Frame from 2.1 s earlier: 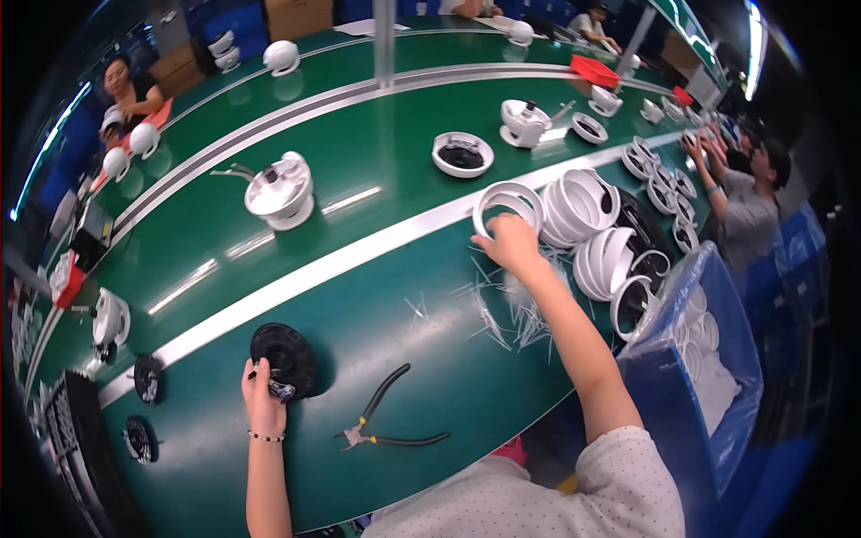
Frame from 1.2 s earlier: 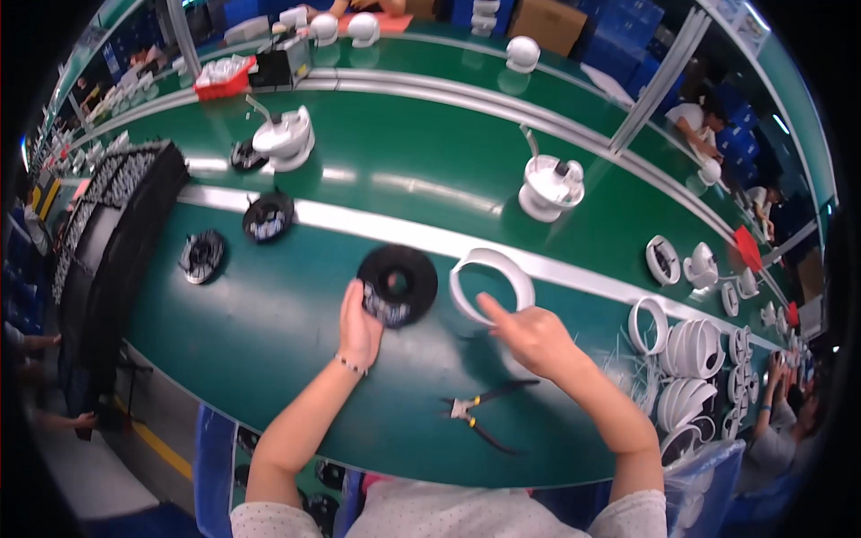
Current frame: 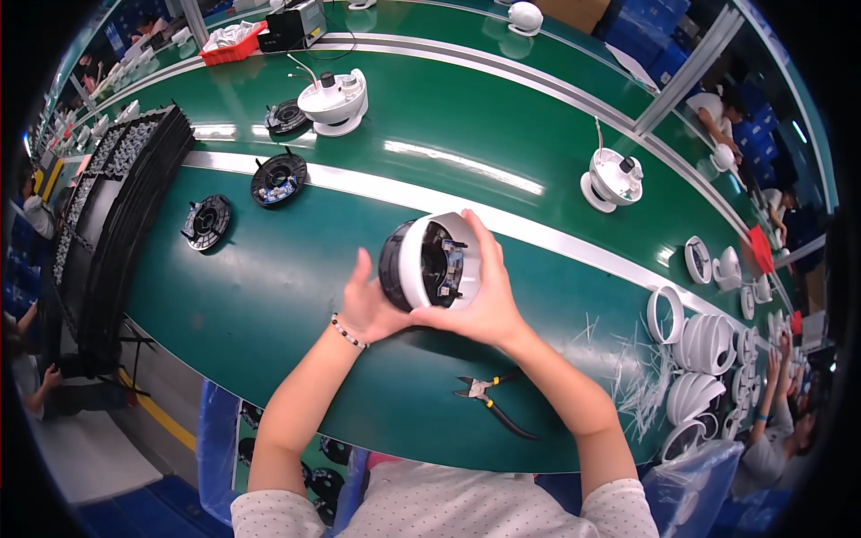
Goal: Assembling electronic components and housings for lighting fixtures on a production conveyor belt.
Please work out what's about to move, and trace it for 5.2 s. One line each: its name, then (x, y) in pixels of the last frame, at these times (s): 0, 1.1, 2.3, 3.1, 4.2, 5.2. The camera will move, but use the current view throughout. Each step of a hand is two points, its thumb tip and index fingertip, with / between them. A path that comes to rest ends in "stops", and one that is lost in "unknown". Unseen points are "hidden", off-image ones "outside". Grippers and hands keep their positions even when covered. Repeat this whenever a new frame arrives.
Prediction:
black disc with circuit board: (420, 265) (385, 256) (440, 162) (471, 143) stops
white plastic ring: (439, 262) (391, 260) (446, 165) (488, 149) stops
black disc with circuit board: (287, 117) (287, 117) (287, 117) (287, 117) (287, 117) (246, 206)
left hand: (364, 250)/(432, 241) (345, 237)/(422, 235) (440, 149)/(455, 153) (411, 191)/(393, 168) (396, 193)/(379, 169) (239, 200)/(234, 198)
right hand: (419, 312)/(472, 214) (385, 315)/(441, 223) outside outside outside (420, 361)/(414, 292)

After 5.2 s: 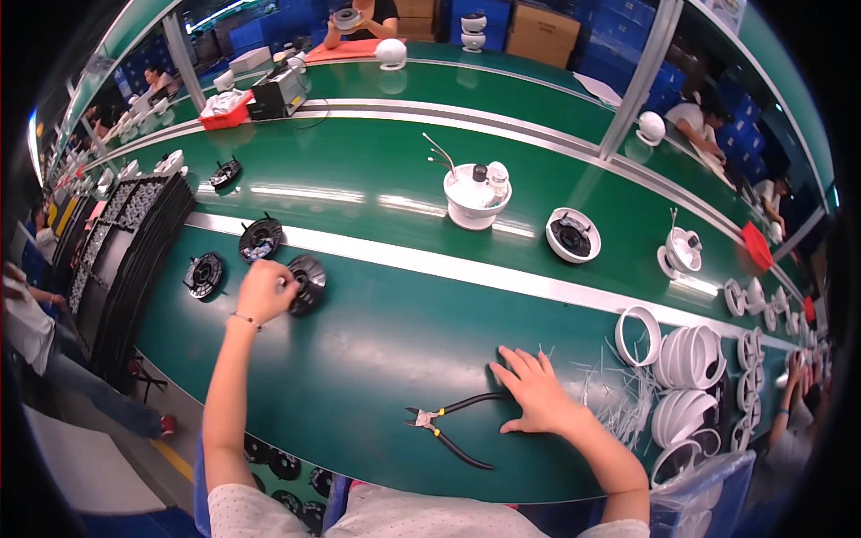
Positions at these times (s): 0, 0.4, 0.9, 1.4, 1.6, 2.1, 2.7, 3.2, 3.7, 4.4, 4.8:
black disc with circuit board: (303, 285) (258, 293) (258, 293) (258, 293) (258, 293) (258, 293) (258, 293) (259, 290) (300, 280) (302, 276) (291, 272)
white plastic ring: (638, 335) (638, 335) (638, 335) (638, 335) (638, 335) (638, 335) (638, 335) (638, 335) (589, 329) (387, 318) (363, 329)
black and yellow cutting pliers: (436, 421) (436, 421) (491, 352) (507, 210) (511, 212) (518, 216) (495, 363) (382, 436) (359, 429) stops
left hand: (295, 279)/(290, 277) (397, 204)/(403, 188) (471, 182)/(473, 180) (466, 179)/(463, 179) (482, 182)/(478, 181) (498, 184)/(496, 183) (443, 291)/(461, 280) (257, 289)/(265, 254) (295, 278)/(295, 266) (307, 287)/(308, 257) (299, 289)/(300, 274)
right hand: (506, 429)/(497, 366) (454, 461)/(440, 400) (510, 362)/(509, 334) (516, 234)/(528, 216) (517, 236)/(531, 220) (528, 238)/(539, 224) (517, 384)/(515, 345) (400, 455)/(393, 417) (578, 321)/(594, 323) (425, 342)/(430, 317) (384, 371)/(386, 294)

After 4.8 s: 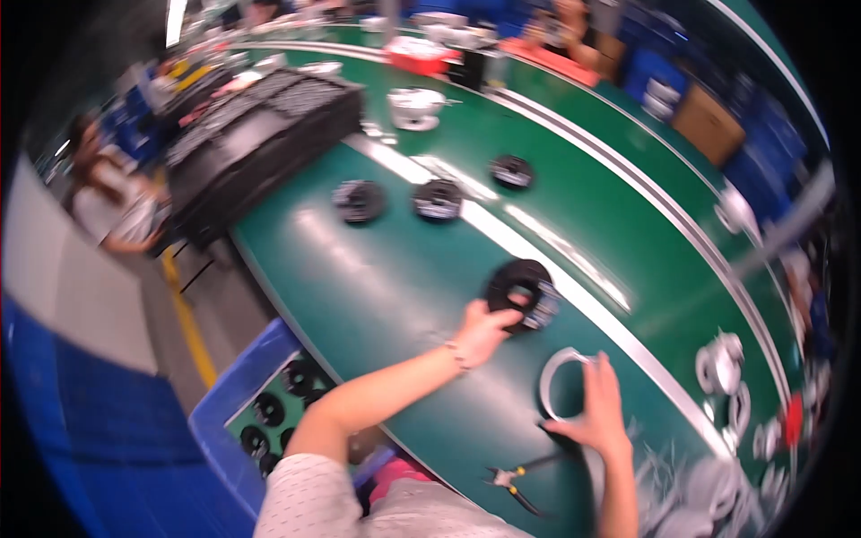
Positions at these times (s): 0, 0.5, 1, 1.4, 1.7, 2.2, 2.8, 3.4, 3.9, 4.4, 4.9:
black disc with circuit board: (522, 295) (535, 309) (546, 343) (539, 354) (534, 353) (531, 362) (515, 348) (521, 345) (656, 271) (712, 302) (712, 302)
white plastic ring: (568, 386) (604, 346) (557, 347) (538, 354) (533, 353) (530, 364) (518, 349) (523, 347) (657, 272) (712, 302) (712, 302)
left hand: (514, 313)/(518, 296) (519, 328)/(519, 306) (498, 291)/(546, 315) (504, 299)/(546, 323) (502, 293)/(547, 324) (529, 325)/(560, 333) (521, 296)/(550, 325) (527, 297)/(561, 326) (527, 295)/(549, 314) (557, 236)/(558, 235) (608, 228)/(598, 203)
right hand: (551, 428)/(592, 359) (560, 374)/(619, 322) (513, 393)/(575, 309) (504, 404)/(562, 312) (503, 404)/(552, 311) (513, 399)/(573, 322) (558, 376)/(544, 365) (547, 385)/(535, 351) (654, 293)/(651, 265) (672, 328)/(685, 293) (707, 456)/(714, 446)

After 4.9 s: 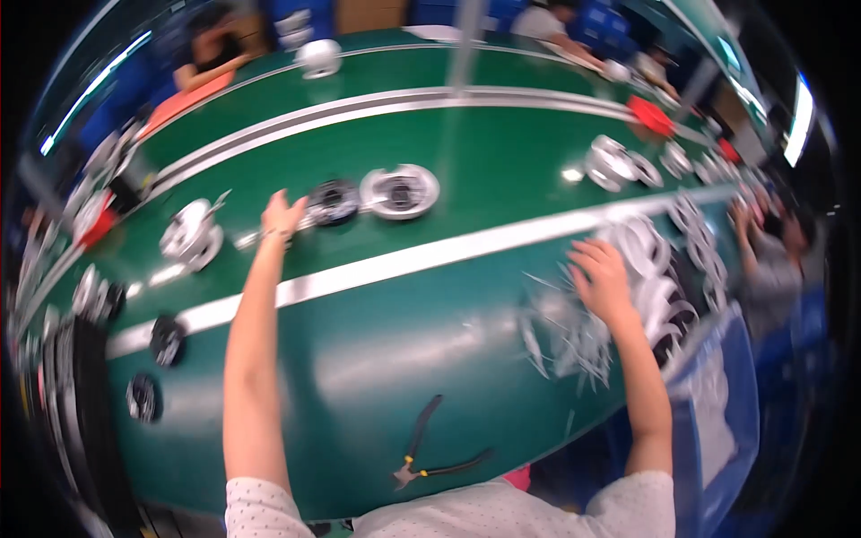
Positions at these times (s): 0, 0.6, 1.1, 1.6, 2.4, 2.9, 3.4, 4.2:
black disc with circuit board: (332, 203) (310, 281) (263, 334) (266, 341) (263, 346) (268, 366) (245, 387) (222, 400)
white plastic ring: hidden (626, 241) (370, 343) (348, 338) (328, 331) (255, 373) (235, 392) (215, 403)
left hand: (303, 200)/(279, 189) (287, 291)/(287, 287) (260, 362)/(240, 347) (268, 371)/(242, 356) (267, 374)/(240, 360) (229, 392)/(259, 350) (195, 372)/(239, 348) (194, 390)/(222, 363)
right hand: (576, 270)/(575, 257) (620, 239)/(630, 248) (402, 382)/(405, 371) (368, 381)/(352, 285) (331, 375)/(337, 269) (270, 419)/(261, 309) (258, 433)/(223, 335) (238, 438)/(203, 369)

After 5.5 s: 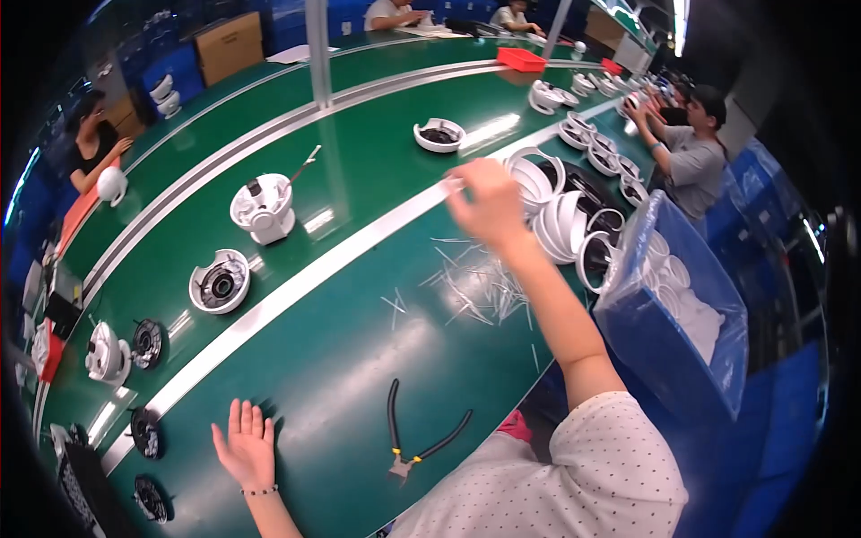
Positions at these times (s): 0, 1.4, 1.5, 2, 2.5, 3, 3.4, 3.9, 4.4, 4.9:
black disc with circuit board: (147, 343) (162, 332) (164, 335) (164, 397) (202, 448) (189, 450) (197, 461) (208, 458) (215, 459) (208, 466)
white plastic ring: (487, 192) (338, 366) (337, 368) (291, 341) (242, 394) (234, 406) (233, 430) (237, 439) (237, 445) (223, 458)
left hand: (211, 422)/(234, 400) (157, 335)/(143, 333) (158, 339)/(143, 337) (177, 403)/(167, 391) (183, 447)/(192, 423) (178, 480)/(177, 438) (155, 467)/(170, 437) (158, 467)/(167, 444) (152, 469)/(169, 440) (163, 484)/(170, 452)
right hand: (450, 185)/(455, 178) (339, 425)/(307, 380) (336, 427)/(301, 373) (261, 417)/(247, 331) (223, 471)/(192, 377) (209, 482)/(177, 393) (211, 505)/(160, 419) (215, 507)/(159, 432) (210, 509)/(151, 448) (201, 510)/(148, 454)

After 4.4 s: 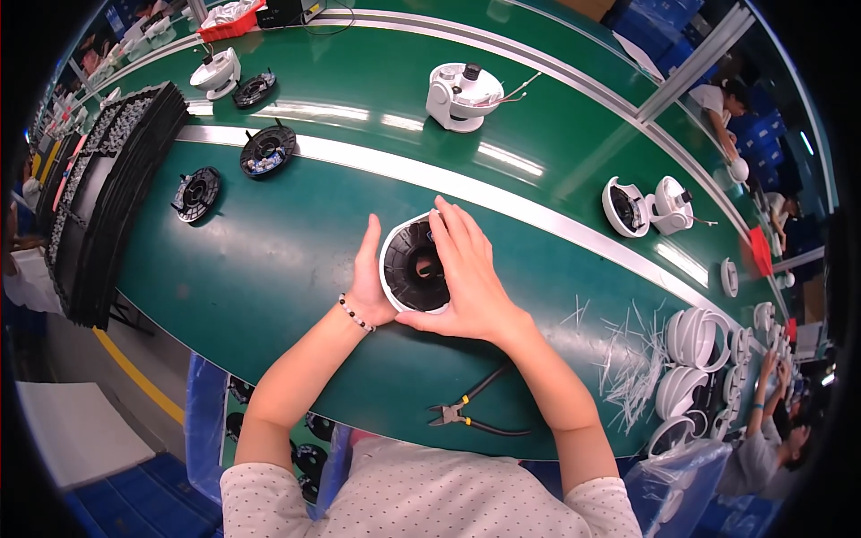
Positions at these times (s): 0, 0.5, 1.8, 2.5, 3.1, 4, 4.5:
black disc with circuit board: (418, 265) (394, 260) (659, 227) stops
white plastic ring: (417, 265) (392, 260) (659, 227) stops
black and yellow cutting pliers: (460, 412) (460, 412) (509, 302) (698, 227) (701, 234) (709, 241) (714, 248)
left hand: (370, 213)/(439, 220) (368, 239)/(406, 222) (351, 108)/(321, 92) (443, 254)/(444, 197) unknown
right hand: (409, 315)/(437, 214) (384, 301)/(409, 207) (643, 328)/(650, 314) (731, 258)/(739, 247) (734, 253)/(740, 244) (733, 260)/(745, 250) (742, 258)/(747, 253)

